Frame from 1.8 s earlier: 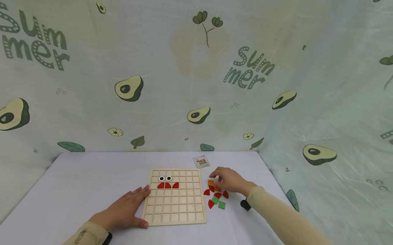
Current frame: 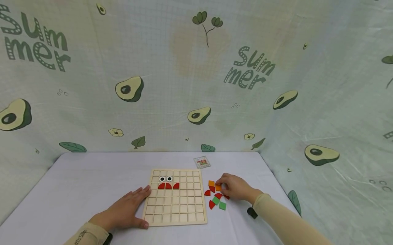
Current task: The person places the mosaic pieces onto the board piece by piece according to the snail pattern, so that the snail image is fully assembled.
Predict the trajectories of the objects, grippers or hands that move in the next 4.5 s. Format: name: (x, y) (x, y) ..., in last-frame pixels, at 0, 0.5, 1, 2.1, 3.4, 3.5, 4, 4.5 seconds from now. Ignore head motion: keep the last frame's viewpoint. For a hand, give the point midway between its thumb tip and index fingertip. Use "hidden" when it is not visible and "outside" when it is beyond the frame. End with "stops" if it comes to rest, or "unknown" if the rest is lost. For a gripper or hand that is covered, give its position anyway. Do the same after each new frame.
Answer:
orange square tile: (218, 188) (219, 187) (220, 185) (184, 186) stops
right hand: (219, 192) (220, 190) (220, 187) (184, 187) (185, 187) (188, 187) (216, 191) (226, 197)

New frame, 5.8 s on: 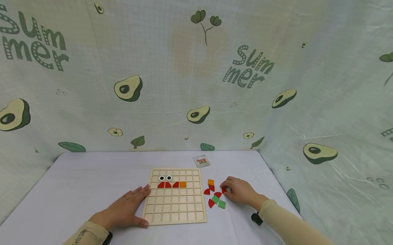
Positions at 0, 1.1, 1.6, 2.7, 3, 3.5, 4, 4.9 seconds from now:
red quarter-circle tile: (224, 190) (224, 189) (223, 188) (218, 181) (206, 180) (191, 183) stops
right hand: (223, 194) (224, 193) (222, 192) (216, 186) (205, 184) (190, 187) (189, 188) (199, 188)

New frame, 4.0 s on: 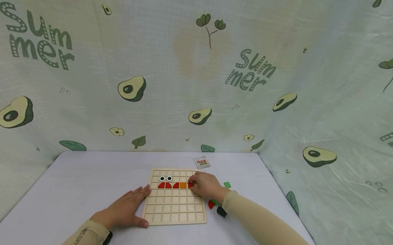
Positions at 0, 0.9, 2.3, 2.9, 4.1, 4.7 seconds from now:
green square tile: (227, 184) (227, 184) (228, 186) (228, 186) (202, 181) (173, 190)
right hand: (190, 189) (200, 188) (229, 189) (228, 189) (203, 185) (172, 192)

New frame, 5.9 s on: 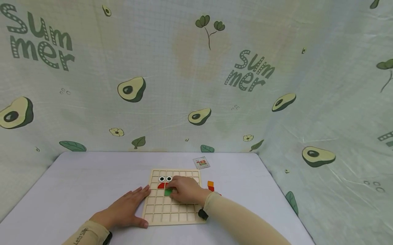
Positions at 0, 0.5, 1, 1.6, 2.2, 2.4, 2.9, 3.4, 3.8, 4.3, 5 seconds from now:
right hand: (169, 194) (193, 186) (213, 188) (209, 191) (208, 194) (208, 194) (208, 193) (205, 193) (207, 193) (207, 193) (208, 190)

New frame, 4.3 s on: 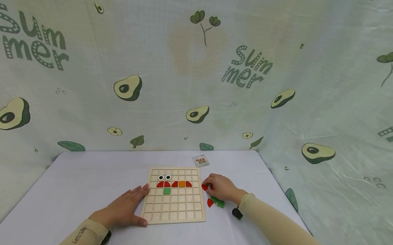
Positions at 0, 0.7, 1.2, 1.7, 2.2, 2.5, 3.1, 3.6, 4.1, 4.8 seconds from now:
red quarter-circle tile: (204, 187) (207, 184) (203, 184) (180, 189) (175, 190) stops
right hand: (206, 191) (207, 188) (203, 188) (179, 192) (174, 193) (178, 192) (211, 184) stops

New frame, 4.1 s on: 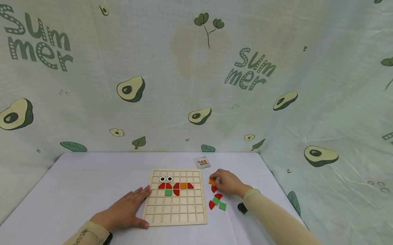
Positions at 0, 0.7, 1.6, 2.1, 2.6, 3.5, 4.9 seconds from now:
orange square tile: (212, 182) (212, 181) (213, 182) (209, 183) (195, 187) (183, 192) (184, 193)
right hand: (214, 184) (213, 185) (214, 185) (209, 185) (196, 190) (184, 195) (219, 193)

